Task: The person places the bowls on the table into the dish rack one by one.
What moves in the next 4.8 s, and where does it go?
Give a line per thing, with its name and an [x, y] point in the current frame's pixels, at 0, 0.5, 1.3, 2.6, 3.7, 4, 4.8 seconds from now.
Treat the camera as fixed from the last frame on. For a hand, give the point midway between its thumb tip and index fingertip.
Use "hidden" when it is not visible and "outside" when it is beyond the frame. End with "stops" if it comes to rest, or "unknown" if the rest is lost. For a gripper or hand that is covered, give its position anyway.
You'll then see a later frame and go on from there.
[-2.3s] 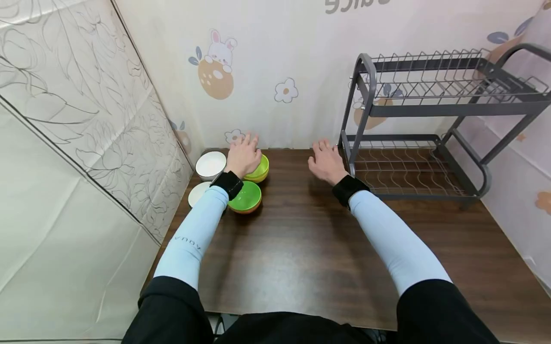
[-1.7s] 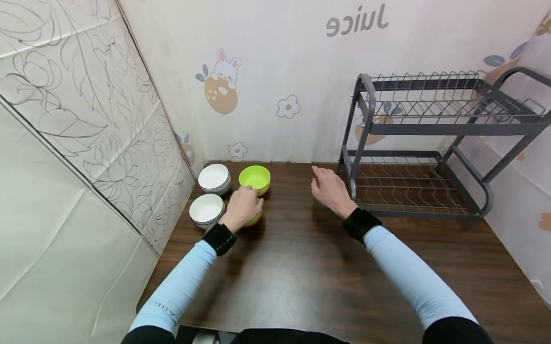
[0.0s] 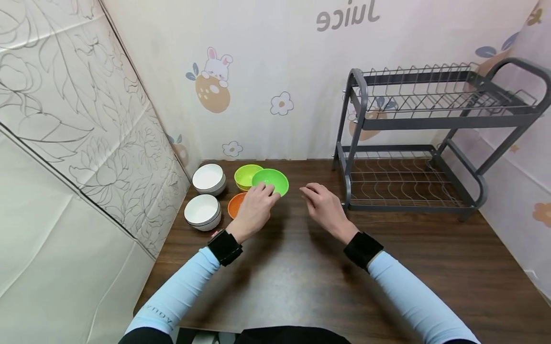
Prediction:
green plastic bowl: [270, 182] [293, 180] [309, 182] [369, 157] [354, 155] stops
left hand: [280, 198] [301, 199] [315, 195] [312, 189] stops
right hand: [311, 194] [316, 201] [330, 200] [391, 166] [374, 155] stops

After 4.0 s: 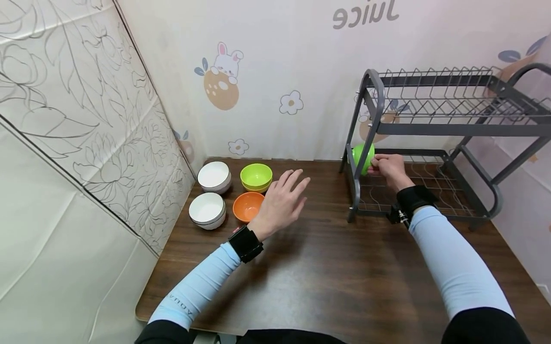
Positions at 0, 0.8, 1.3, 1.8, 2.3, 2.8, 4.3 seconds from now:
left hand: [316, 190] [317, 192] [318, 192] [317, 193] [317, 193] [317, 194] [273, 212]
right hand: [383, 157] [384, 157] [384, 159] [383, 159] [380, 159] [379, 160] [373, 181]

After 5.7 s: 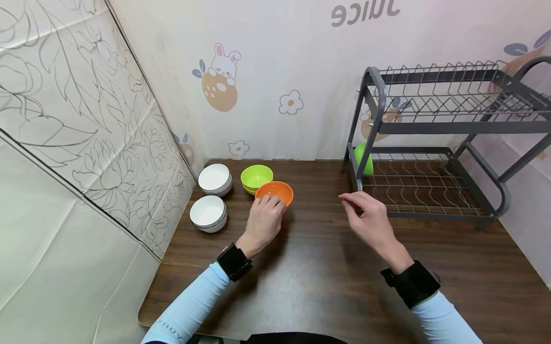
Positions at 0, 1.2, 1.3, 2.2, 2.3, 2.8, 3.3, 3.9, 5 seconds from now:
orange plastic bowl: [275, 195] [320, 183] [322, 183] [337, 179] [341, 179] [368, 172] [394, 165] [398, 153] [386, 156]
left hand: [292, 208] [336, 202] [338, 201] [344, 196] [344, 194] [339, 195] [340, 198] [338, 201] [333, 202]
right hand: [351, 202] [343, 203] [345, 203] [357, 199] [361, 199] [395, 196] [420, 188] [423, 159] [405, 151]

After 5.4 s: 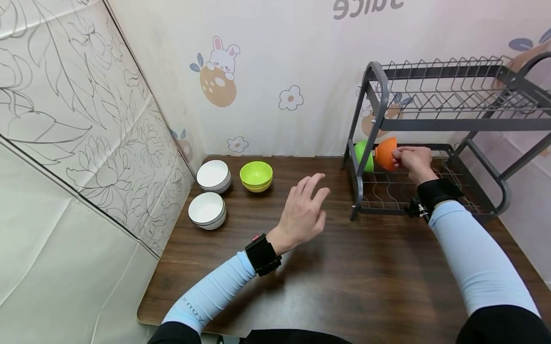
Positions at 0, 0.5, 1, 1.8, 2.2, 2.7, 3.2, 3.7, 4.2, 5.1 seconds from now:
left hand: [333, 201] [334, 201] [334, 202] [334, 202] [334, 202] [332, 202] [323, 205] [255, 204] [228, 214] [227, 215]
right hand: [406, 150] [407, 152] [407, 153] [407, 154] [409, 153] [397, 168] [389, 180] [375, 188] [370, 192] [368, 195]

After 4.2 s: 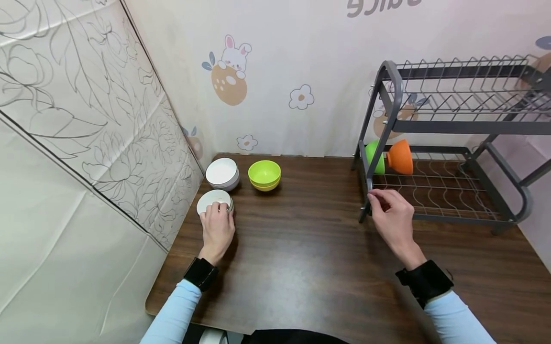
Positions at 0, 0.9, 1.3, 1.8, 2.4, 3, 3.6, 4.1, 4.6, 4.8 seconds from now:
white ribbed ceramic bowl: [214, 204] [214, 203] [213, 202] [216, 194] [242, 190] [263, 191] [288, 192] [306, 190] [321, 189] [324, 192]
left hand: [236, 211] [235, 212] [230, 213] [232, 204] [255, 201] [275, 204] [297, 208] [313, 207] [327, 208] [331, 210]
right hand: [380, 194] [378, 197] [377, 197] [374, 198] [377, 201] [373, 204] [367, 205] [359, 207] [350, 211] [349, 213]

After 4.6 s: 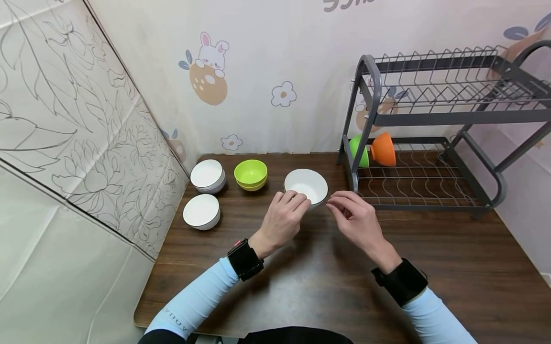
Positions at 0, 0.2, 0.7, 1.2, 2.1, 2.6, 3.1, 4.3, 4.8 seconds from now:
white ribbed ceramic bowl: [307, 187] [310, 189] [315, 189] [322, 192] [386, 169] [405, 159] [416, 146] [411, 148] [410, 148]
left hand: [314, 205] [318, 206] [324, 207] [329, 207] [329, 196] [329, 198] [327, 199] stops
right hand: [337, 207] [336, 209] [335, 210] [339, 210] [416, 187] [436, 173] [443, 150] [432, 142] [430, 142]

